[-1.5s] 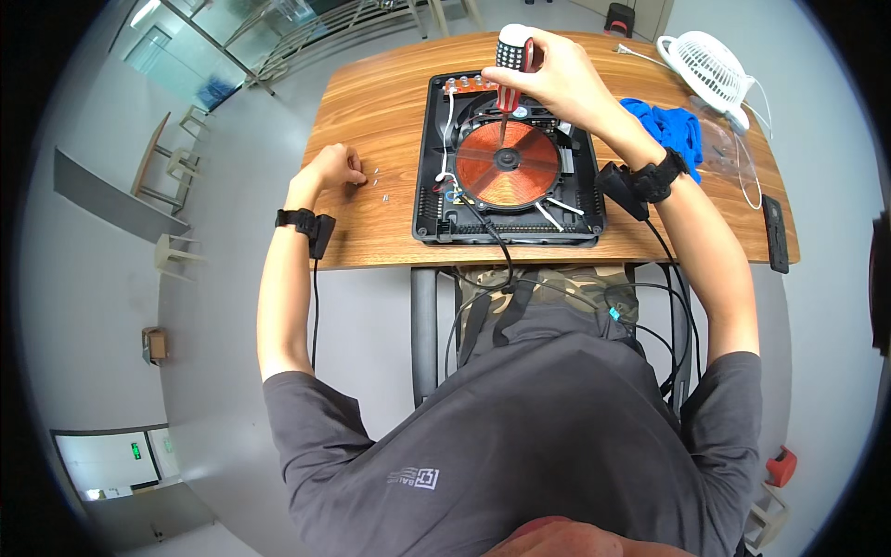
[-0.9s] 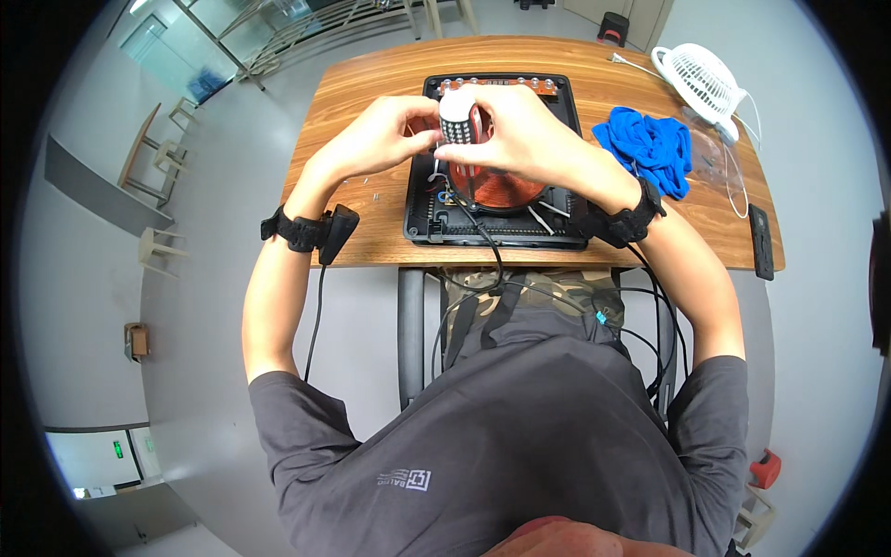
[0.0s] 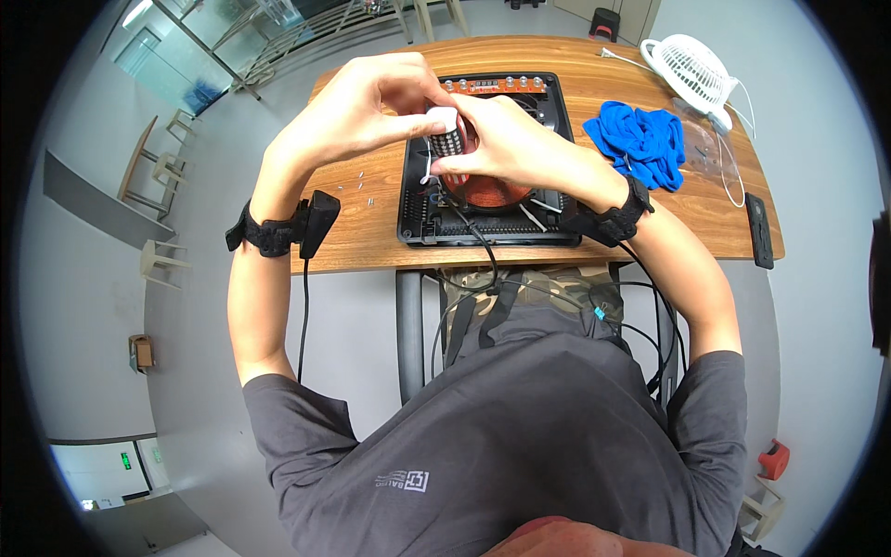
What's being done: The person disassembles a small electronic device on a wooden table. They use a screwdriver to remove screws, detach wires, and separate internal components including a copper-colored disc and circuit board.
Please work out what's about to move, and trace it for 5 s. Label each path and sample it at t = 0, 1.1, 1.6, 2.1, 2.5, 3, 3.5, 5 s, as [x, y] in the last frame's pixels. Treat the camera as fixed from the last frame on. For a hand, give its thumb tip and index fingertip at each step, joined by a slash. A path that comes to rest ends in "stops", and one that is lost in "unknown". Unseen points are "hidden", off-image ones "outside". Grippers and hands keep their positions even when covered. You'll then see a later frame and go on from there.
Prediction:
left hand: [438, 123]/[447, 106] [433, 112]/[413, 105] [427, 122]/[431, 109] [440, 114]/[426, 104] [442, 120]/[434, 106] [458, 114]/[440, 97] [449, 109]/[442, 97] [450, 126]/[422, 112]
right hand: [434, 172]/[446, 124] [422, 154]/[435, 109] [427, 161]/[425, 130] [428, 152]/[436, 102] [431, 150]/[430, 100] [440, 155]/[444, 109] [431, 155]/[439, 108] [433, 148]/[435, 106]

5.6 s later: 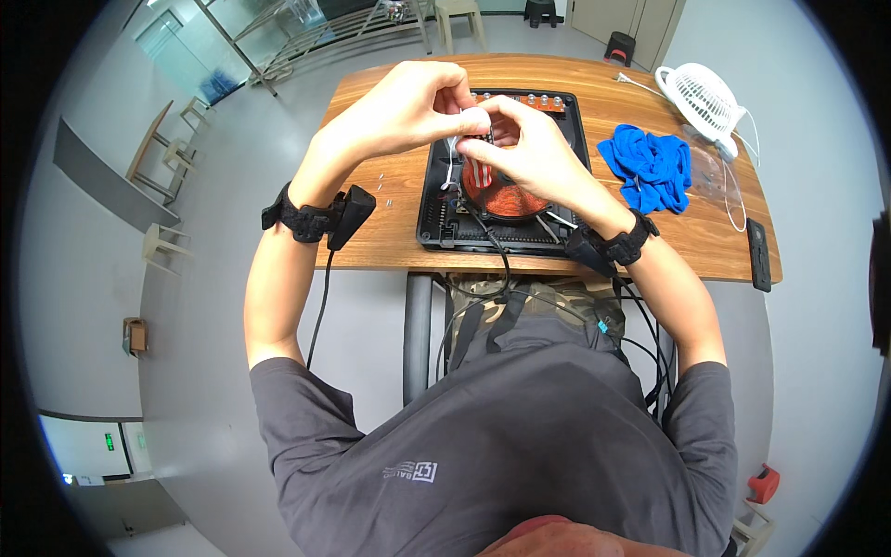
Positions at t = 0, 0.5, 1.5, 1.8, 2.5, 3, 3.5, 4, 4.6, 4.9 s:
screwdriver with stars-and-stripes handle: [480, 163] [478, 163] [471, 169] [478, 166] [480, 166] [482, 161] [476, 164] [475, 165] [484, 147] [500, 138]
left hand: [484, 123]/[461, 113] [475, 120]/[449, 112] [494, 128]/[469, 106] [491, 129]/[482, 107] [489, 128]/[487, 105] [490, 131]/[502, 113] [488, 119]/[454, 106] [495, 114]/[449, 112] [457, 166]/[466, 159] [476, 209]/[476, 200]
right hand: [462, 148]/[465, 119] [463, 149]/[460, 131] [465, 165]/[469, 129] [464, 166]/[468, 131] [469, 166]/[478, 135] [477, 165]/[484, 144] [470, 166]/[479, 136] [466, 173]/[483, 149] [474, 151]/[488, 134] [486, 142]/[501, 122]

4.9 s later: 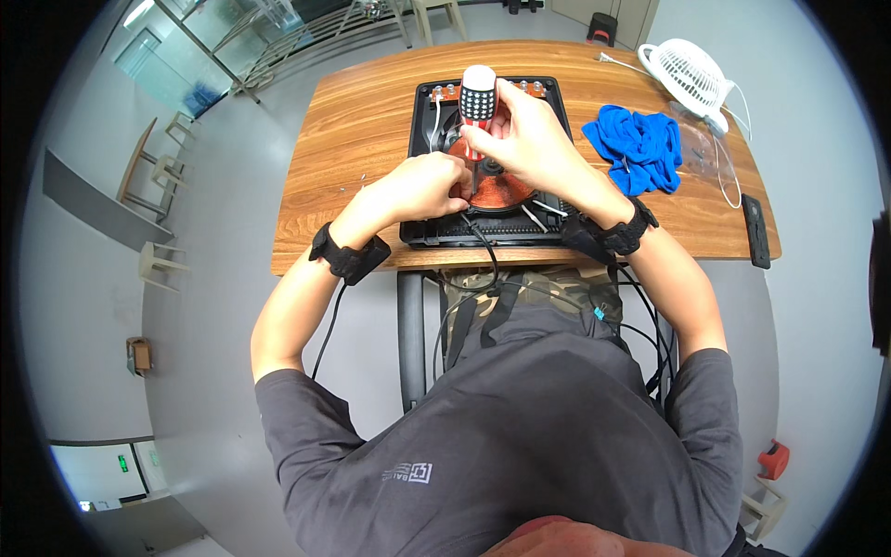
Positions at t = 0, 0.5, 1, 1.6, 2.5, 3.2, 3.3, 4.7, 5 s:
screwdriver with stars-and-stripes handle: [476, 130] [482, 132] [484, 132] [485, 131] [557, 93] [589, 165] [590, 167] [584, 139] [584, 139]
left hand: [459, 203]/[459, 194] [459, 207]/[460, 199] [465, 208]/[459, 199] [471, 212]/[458, 199] [463, 208]/[453, 202] [358, 197]/[347, 201] [359, 199]/[348, 203] [447, 173]/[435, 176] [444, 172]/[432, 175]
right hand: [462, 135]/[477, 113] [470, 134]/[484, 115] [473, 133]/[484, 113] [473, 130]/[482, 112] [539, 75]/[548, 72] [573, 152]/[591, 140] [573, 151]/[591, 138] [538, 164]/[554, 165] [535, 163]/[552, 163]

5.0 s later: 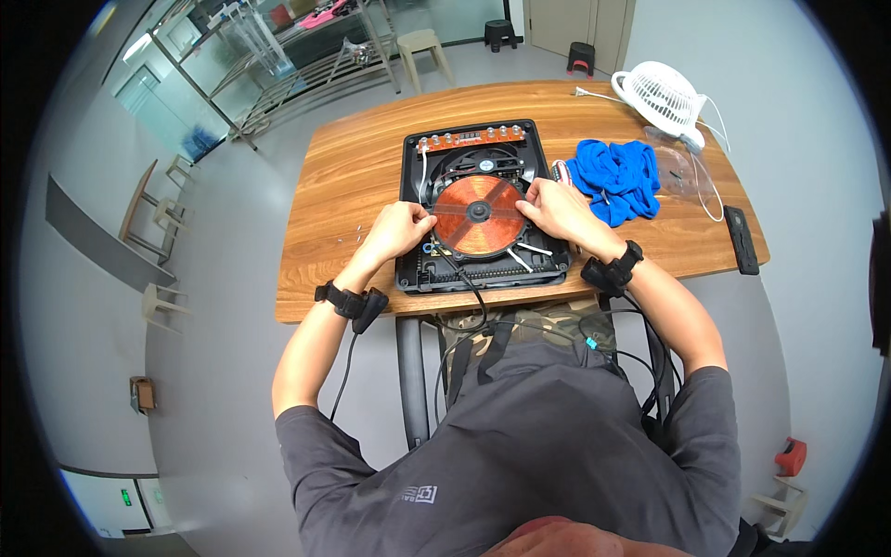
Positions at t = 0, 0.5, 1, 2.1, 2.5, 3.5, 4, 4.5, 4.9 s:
copper coil disc: [477, 212] [478, 211] [477, 193] [478, 180] stops
left hand: [434, 220]/[424, 224] [434, 221]/[423, 222] [430, 199]/[424, 214] [433, 188]/[428, 196] [435, 189]/[431, 195] [431, 231]/[428, 229] stops
right hand: [519, 206]/[536, 203] [518, 210]/[533, 203] [516, 185]/[526, 176] [514, 171]/[524, 169] [512, 168]/[526, 168] [511, 166]/[526, 173] stops

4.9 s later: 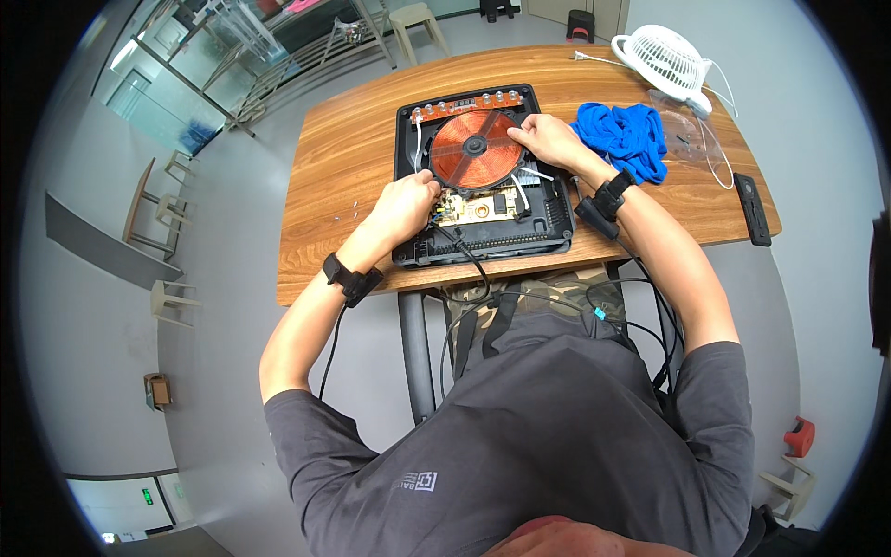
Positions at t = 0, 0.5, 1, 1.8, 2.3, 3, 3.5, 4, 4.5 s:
copper coil disc: [475, 146] [475, 146] [476, 147] [477, 147] [475, 148] [481, 143] [491, 130] [493, 136] [491, 139]
left hand: [434, 198]/[432, 196] [433, 200]/[434, 196] [435, 200]/[433, 196] [427, 192]/[427, 188] [426, 188]/[423, 185] [434, 180]/[430, 179] [441, 158]/[439, 156] [440, 175]/[438, 167] [424, 196]/[425, 187]
right hand: [508, 132]/[527, 141] [508, 132]/[525, 140] [509, 133]/[526, 139] [509, 133]/[527, 139] [509, 133]/[527, 139] [519, 124]/[520, 135] [536, 118]/[539, 127] [532, 127]/[545, 142] [525, 134]/[543, 135]

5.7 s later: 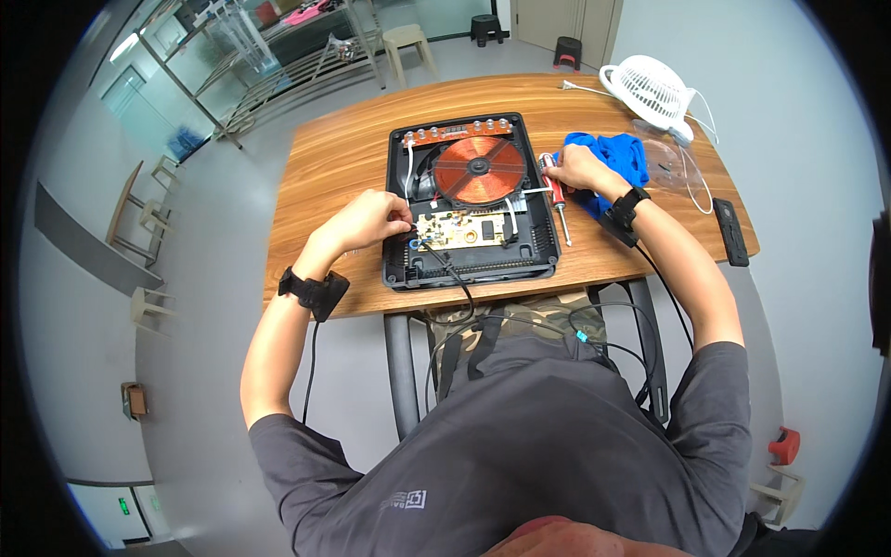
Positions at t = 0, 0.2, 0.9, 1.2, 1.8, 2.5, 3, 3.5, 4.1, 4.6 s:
screwdriver with stars-and-stripes handle: [555, 192] [551, 193] [461, 108] [395, 165] [403, 181] [403, 181] [406, 181] [404, 186] [409, 181] [411, 184]
left hand: [407, 228]/[407, 223] [405, 233]/[406, 226] [399, 160]/[398, 153] [385, 130]/[382, 114] [400, 154]/[392, 142] [400, 154]/[387, 147] [404, 153]/[378, 145] [397, 151]/[390, 140] [403, 140]/[393, 131] [400, 148]/[390, 139]
right hand: [545, 169]/[565, 183] [539, 173]/[558, 181] [461, 87]/[476, 66] [388, 153]/[392, 126] [400, 173]/[402, 153] [400, 174]/[405, 154] [391, 172]/[404, 159] [391, 181]/[403, 146] [390, 165]/[400, 145] [383, 178]/[395, 151]

